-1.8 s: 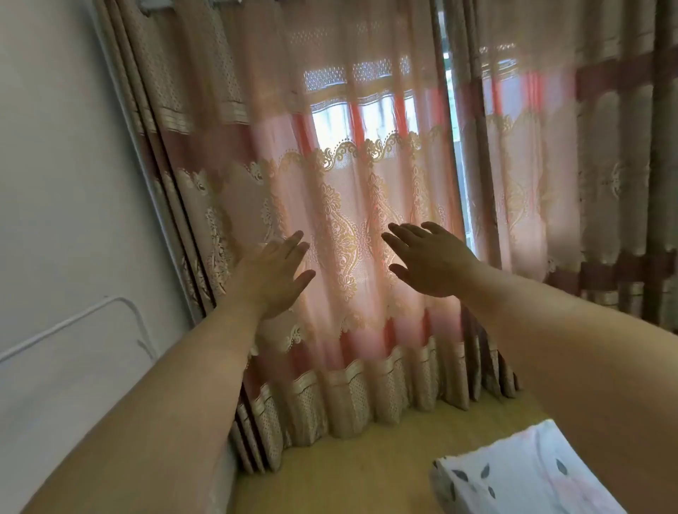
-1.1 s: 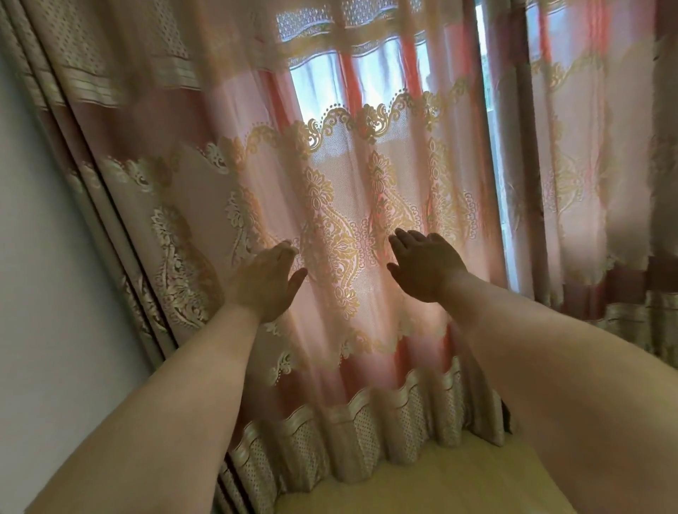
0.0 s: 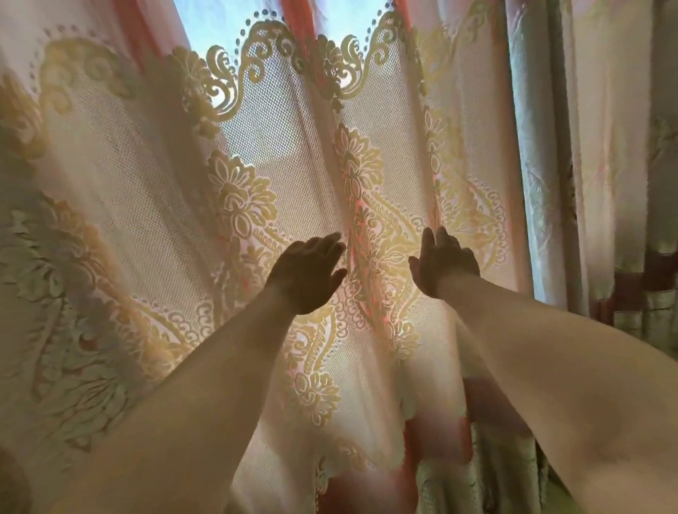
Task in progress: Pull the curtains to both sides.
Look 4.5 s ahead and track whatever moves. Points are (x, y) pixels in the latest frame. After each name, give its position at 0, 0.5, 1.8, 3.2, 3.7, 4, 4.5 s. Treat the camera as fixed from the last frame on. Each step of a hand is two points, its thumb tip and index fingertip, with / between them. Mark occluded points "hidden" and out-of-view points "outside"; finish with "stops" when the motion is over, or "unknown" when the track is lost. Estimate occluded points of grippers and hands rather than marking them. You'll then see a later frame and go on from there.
pink and beige patterned curtain: (265, 238) (265, 238) (276, 209) (257, 203) (222, 193) (217, 198) (185, 204)
left hand: (344, 269)/(339, 244) (333, 211)/(350, 195) (301, 188)/(303, 190) (281, 169)/(272, 173) (302, 168)/(272, 175) (285, 189)/(271, 185) (262, 189)/(274, 154)
right hand: (413, 253)/(430, 224) (406, 211)/(436, 189) (373, 193)/(398, 203) (346, 188)/(368, 201) (281, 196)/(279, 225) (293, 199)/(290, 215) (240, 233)/(254, 245)

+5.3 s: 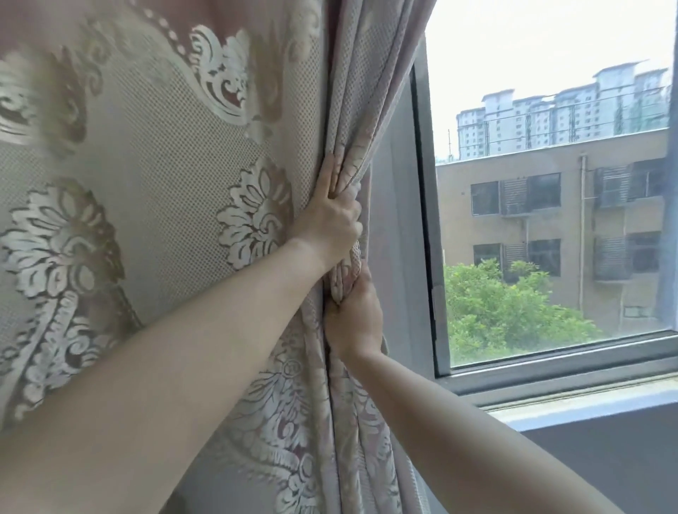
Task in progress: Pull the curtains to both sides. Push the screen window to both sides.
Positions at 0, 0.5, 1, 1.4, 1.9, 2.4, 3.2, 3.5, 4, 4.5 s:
pink and beige patterned curtain: (238, 223) (91, 253) outside outside outside outside hidden hidden hidden hidden
left hand: (331, 226)/(335, 221) (191, 238)/(201, 227) outside outside outside (64, 306)/(76, 308) (649, 217)/(638, 205) outside outside outside
right hand: (334, 298)/(359, 261) (198, 310)/(231, 273) outside/(38, 286) outside outside (108, 373)/(144, 346) (625, 313)/(651, 310) outside outside outside

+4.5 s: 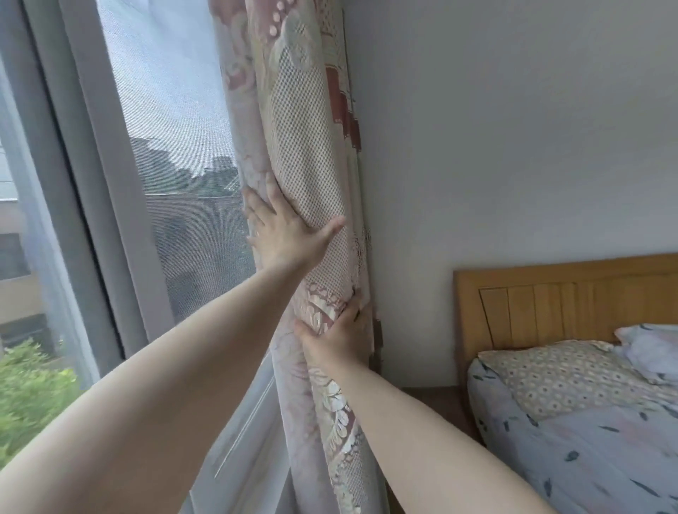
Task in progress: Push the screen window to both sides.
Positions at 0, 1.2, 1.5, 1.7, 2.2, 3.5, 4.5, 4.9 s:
pink and beige patterned curtain: (318, 260) (345, 232) (349, 229) (353, 225) (357, 220) (357, 208) (364, 215) (370, 239)
left hand: (346, 218)/(267, 176) (354, 197)/(327, 185) (361, 195)/(337, 186) (366, 195)/(343, 186) (368, 194)/(348, 188) (367, 200)/(354, 194) (362, 208)/(348, 209) (362, 220)/(352, 220)
right hand: (293, 318)/(363, 291) (338, 246)/(361, 238) (348, 239)/(361, 238) (354, 235)/(367, 234) (359, 228)/(367, 229) (362, 227)/(369, 228) (359, 233)/(358, 233) (353, 241)/(352, 240)

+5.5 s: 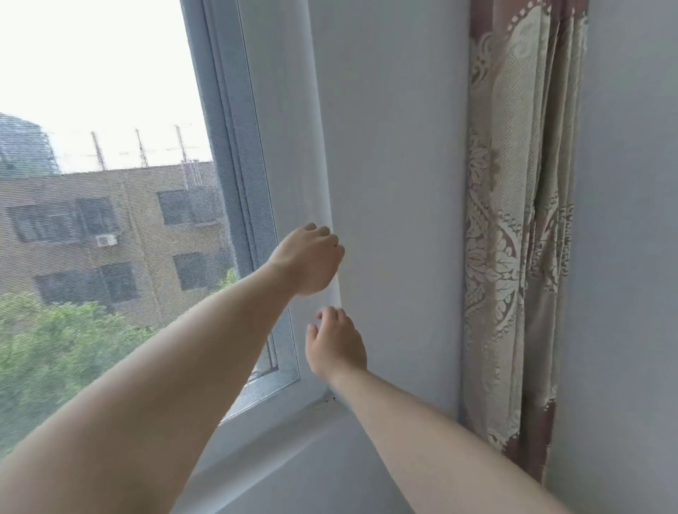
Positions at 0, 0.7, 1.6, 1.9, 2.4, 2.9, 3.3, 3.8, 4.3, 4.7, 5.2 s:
gray-framed mesh window screen: (117, 201) (117, 201) (91, 219) (29, 231) outside outside outside hidden hidden hidden hidden
left hand: (338, 255)/(334, 256) (284, 275)/(307, 256) (250, 278)/(278, 260) (225, 285)/(236, 278) (82, 314)/(84, 317) outside outside outside outside outside outside
right hand: (317, 321)/(319, 316) (296, 318)/(311, 296) (263, 329)/(274, 308) (229, 336)/(231, 330) (111, 381)/(102, 382) outside outside outside outside outside outside

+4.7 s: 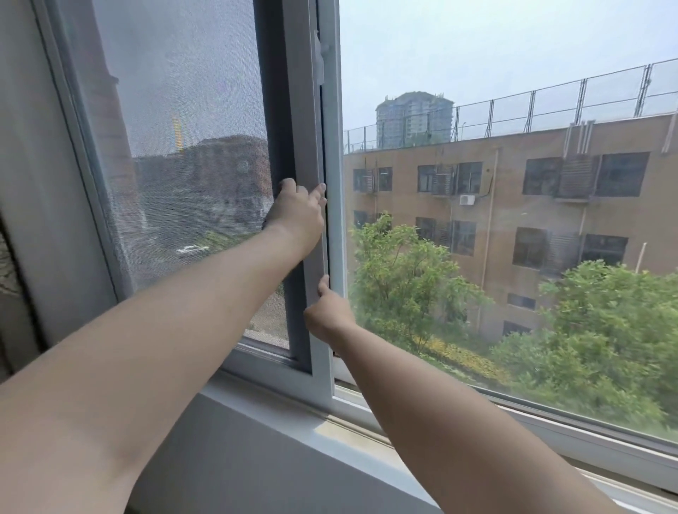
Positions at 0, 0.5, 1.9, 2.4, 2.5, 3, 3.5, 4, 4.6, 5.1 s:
gray-framed mesh window screen: (196, 164) (194, 169) hidden hidden hidden hidden hidden hidden hidden (260, 173)
sliding glass window sash: (503, 207) (503, 207) (503, 207) (503, 207) (503, 207) outside outside (652, 174) (491, 184) (387, 181)
left hand: (310, 218)/(327, 193) (293, 210)/(316, 190) outside outside outside outside outside outside outside (547, 240)/(574, 226)
right hand: (320, 314)/(325, 272) (307, 311)/(309, 270) (668, 316)/(667, 302) outside outside outside outside outside outside (568, 308)/(569, 292)

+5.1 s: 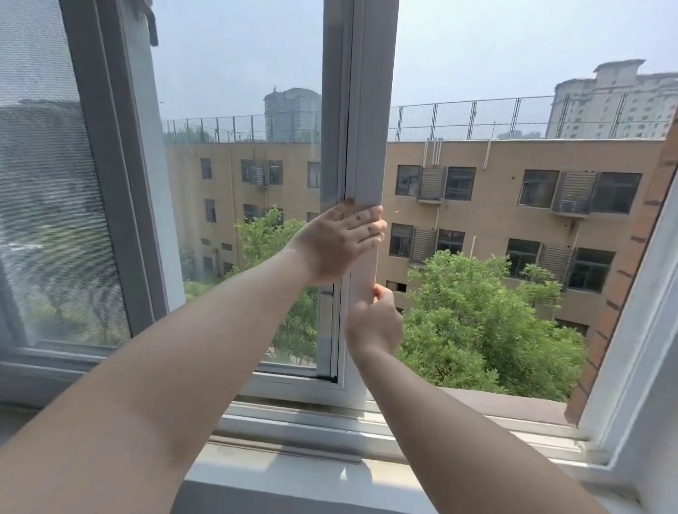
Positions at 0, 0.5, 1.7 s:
sliding glass window sash: (207, 180) (118, 163) (13, 160)
left hand: (354, 244)/(376, 232) (275, 239)/(306, 226) (186, 248)/(188, 225)
right hand: (372, 304)/(376, 289) (296, 299)/(303, 283) (172, 288)/(193, 274)

